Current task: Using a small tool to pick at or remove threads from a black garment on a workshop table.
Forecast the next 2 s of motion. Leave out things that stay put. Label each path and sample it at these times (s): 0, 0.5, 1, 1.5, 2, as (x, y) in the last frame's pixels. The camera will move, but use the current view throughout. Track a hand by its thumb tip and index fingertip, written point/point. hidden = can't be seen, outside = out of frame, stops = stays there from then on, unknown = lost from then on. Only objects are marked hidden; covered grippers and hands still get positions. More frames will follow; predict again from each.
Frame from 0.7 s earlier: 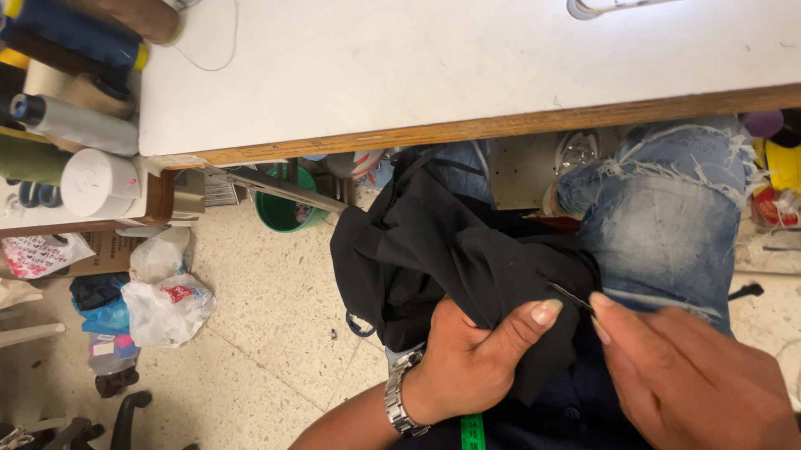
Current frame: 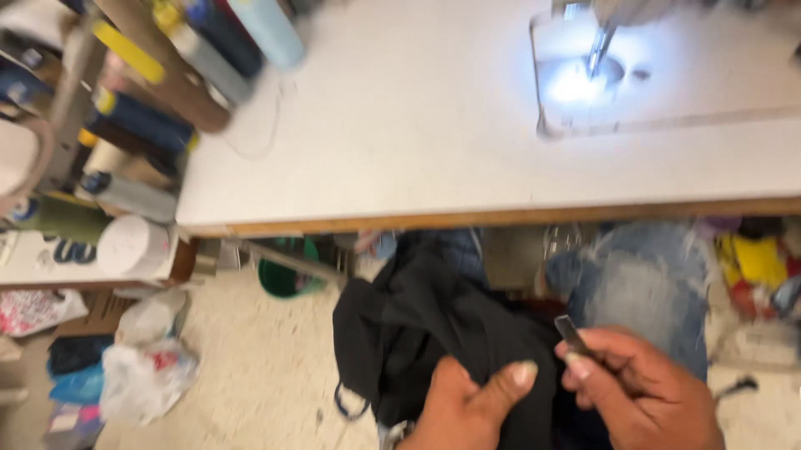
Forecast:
black garment: (438, 331) (409, 320) (398, 316) (378, 292) (384, 269)
small metal blade tool: (572, 336) (546, 300) (489, 304) (438, 235) (500, 261)
left hand: (551, 364)/(544, 354) (535, 361)/(518, 373) (500, 332)/(462, 376) (448, 272)/(451, 266) (455, 261)/(407, 287)
right hand: (552, 351)/(557, 315) (529, 324)/(533, 292) (481, 320)/(478, 296) (434, 255)/(436, 234) (513, 280)/(514, 254)

